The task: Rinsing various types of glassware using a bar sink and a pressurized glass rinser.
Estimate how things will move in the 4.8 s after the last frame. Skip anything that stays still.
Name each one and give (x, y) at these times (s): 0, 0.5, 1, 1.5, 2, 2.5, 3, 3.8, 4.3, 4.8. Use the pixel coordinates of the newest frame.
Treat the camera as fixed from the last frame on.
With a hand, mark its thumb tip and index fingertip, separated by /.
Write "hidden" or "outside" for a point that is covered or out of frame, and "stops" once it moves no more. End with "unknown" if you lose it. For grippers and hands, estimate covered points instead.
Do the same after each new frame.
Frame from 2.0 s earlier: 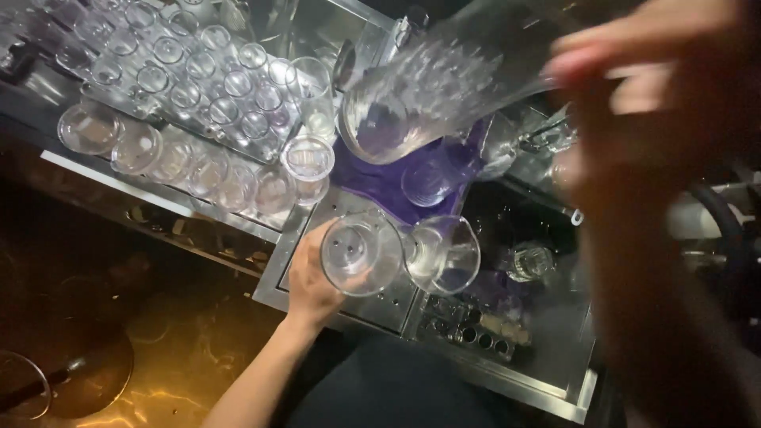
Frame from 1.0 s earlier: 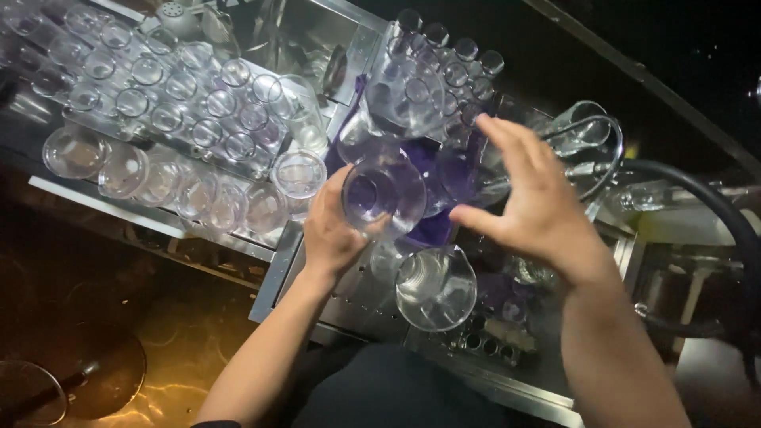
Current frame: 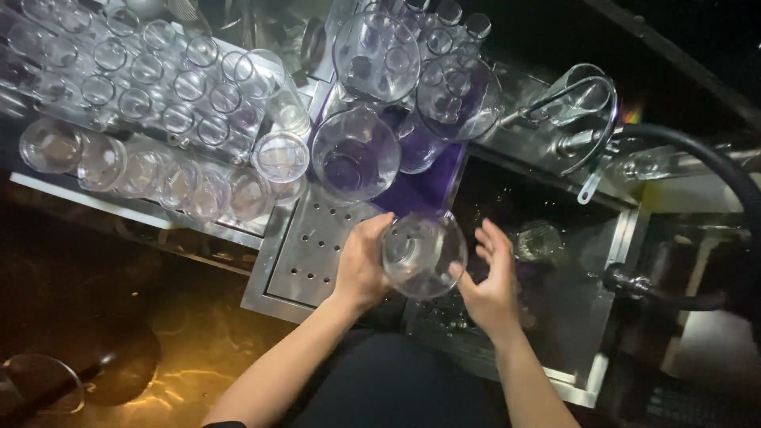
clear flared pitcher: (421, 252) (429, 192) stops
clear flared pitcher with purple drink residue: hidden hidden (526, 255) (526, 255) (526, 255) (526, 255) (526, 255) (575, 300) (498, 301) (490, 300)
small ribbed glass: (539, 241) (539, 241) (539, 241) (539, 241) (534, 243) (532, 262) hidden hidden hidden (537, 275)
left hand: (418, 269)/(390, 221) (425, 220)/(379, 169) (419, 292)/(422, 276) (444, 312)/(450, 304) (453, 307)/(458, 300) (451, 301)/(454, 294) (451, 305)/(455, 299) (466, 289)/(456, 268) (454, 327)/(426, 299) (480, 349)/(434, 297)
right hand: (453, 266)/(490, 224) (479, 307)/(502, 276) (541, 286)/(543, 275) (516, 260)/(516, 258) (525, 256)/(527, 254) (530, 278)/(535, 280) (521, 270)/(529, 259) (601, 328)/(603, 332) (536, 287)/(535, 285) (519, 284)/(518, 284)

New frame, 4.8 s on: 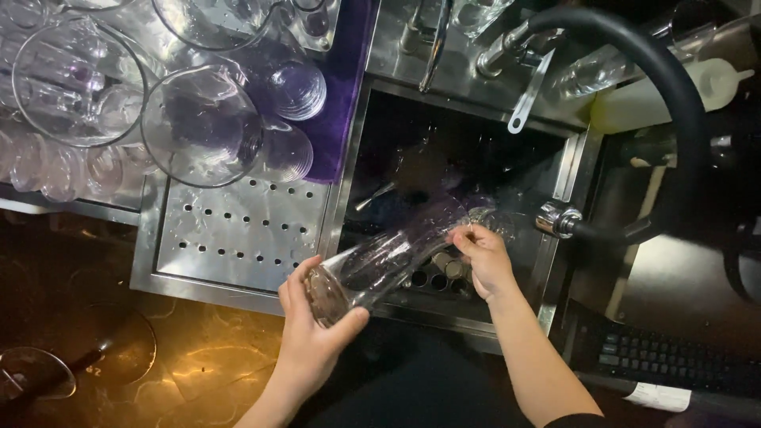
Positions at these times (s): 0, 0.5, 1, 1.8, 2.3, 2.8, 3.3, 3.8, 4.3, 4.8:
clear flared pitcher with purple drink residue: (395, 258) (394, 263) (125, 246) (87, 221) stops
clear flared pitcher with orange drink residue: (416, 172) hidden hidden (417, 190) (443, 223) (395, 246) (405, 242) (353, 246) (192, 253) (198, 250)
left hand: (362, 314)/(320, 260) (303, 291)/(299, 240) (212, 266)/(191, 248) (329, 256)/(332, 248) (366, 241)/(365, 231) (334, 260)/(335, 238) (360, 280)/(340, 225) (279, 289)/(274, 234) (291, 270)/(223, 243) (283, 282)/(257, 265)
right hand: (454, 237)/(452, 237) (476, 276)/(475, 275) (90, 307)/(110, 299) (410, 187)/(420, 197) (461, 231)/(469, 239) (483, 209)/(474, 215) (484, 205)/(476, 208) (484, 229)/(471, 236) (221, 307)/(219, 294) (384, 195)/(378, 182)

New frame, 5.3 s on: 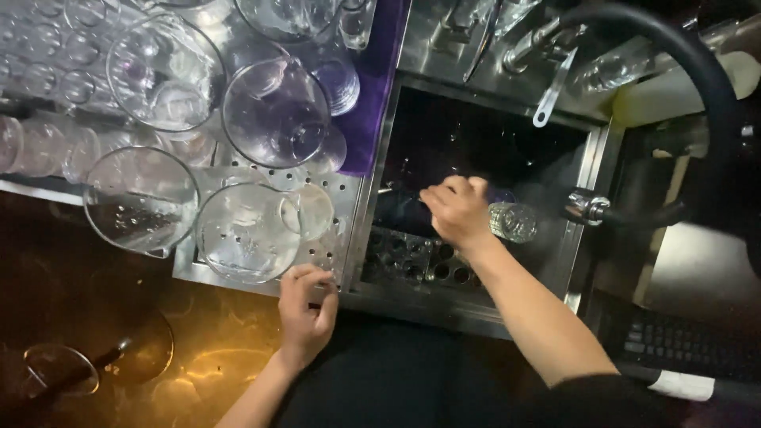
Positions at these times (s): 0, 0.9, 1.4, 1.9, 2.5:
clear flared pitcher with purple drink residue: (458, 214) (419, 239) (408, 240) (378, 283) (202, 315)
left hand: (333, 285)/(330, 274) (365, 267)/(354, 251) (388, 292)/(340, 245) (323, 342)/(286, 277) (245, 271)/(223, 248)
right hand: (442, 192)/(423, 194) (483, 222)/(487, 226) (458, 230)/(462, 231) (465, 291)/(454, 303) (158, 384)/(171, 382)

